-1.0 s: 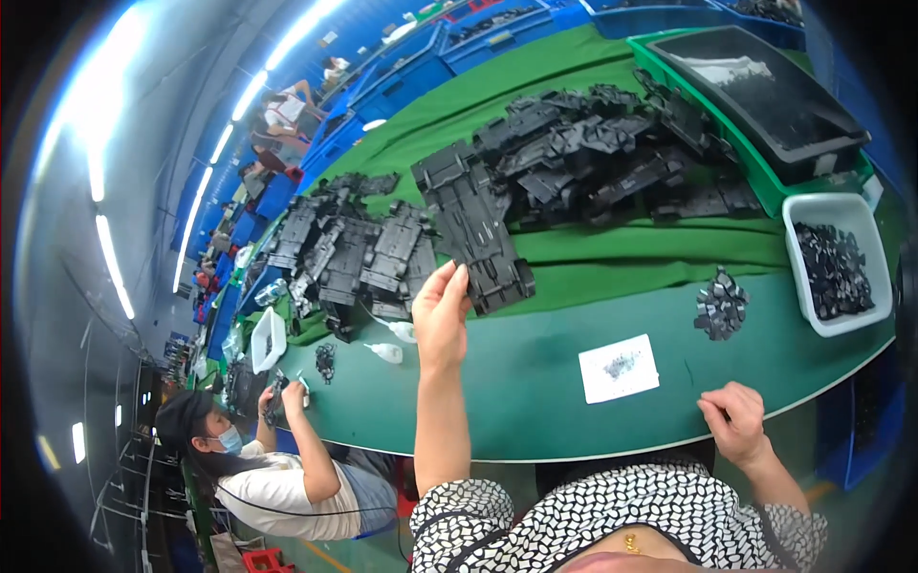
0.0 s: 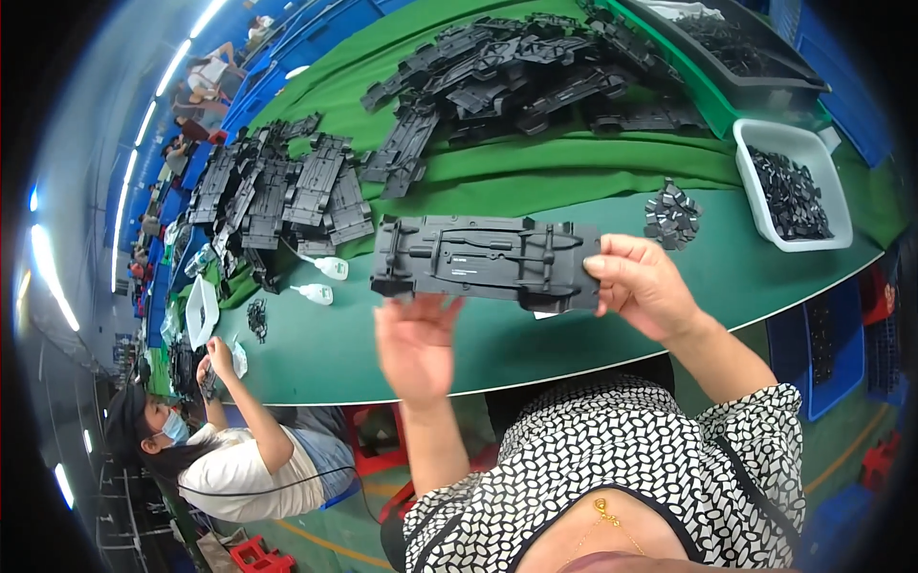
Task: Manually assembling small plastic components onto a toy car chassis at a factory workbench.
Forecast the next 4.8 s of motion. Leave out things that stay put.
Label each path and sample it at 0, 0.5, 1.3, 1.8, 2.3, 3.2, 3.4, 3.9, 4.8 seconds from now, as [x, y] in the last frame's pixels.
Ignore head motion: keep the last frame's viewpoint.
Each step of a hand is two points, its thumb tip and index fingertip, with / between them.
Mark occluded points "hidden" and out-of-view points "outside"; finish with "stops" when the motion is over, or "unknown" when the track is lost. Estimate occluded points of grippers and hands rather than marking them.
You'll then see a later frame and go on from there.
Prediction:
black plastic toy car chassis: [485, 264] [464, 286] [466, 316] [469, 316] stops
small black plastic component: hidden hidden hidden [658, 253] [625, 259] [593, 260] [584, 269] [582, 252] [583, 271]
left hand: [370, 311]/[395, 276] [414, 303]/[451, 246] [418, 339]/[459, 289] [422, 337]/[469, 288] [425, 333]/[475, 283] [425, 331]/[477, 282] unknown
right hand: [593, 262]/[595, 276] [550, 331]/[540, 340] [681, 251]/[681, 240] [666, 262]/[665, 253] [636, 258]/[633, 259] [606, 257]/[608, 257] [597, 264]/[599, 260] [594, 257]/[599, 252] [601, 274]/[604, 268]

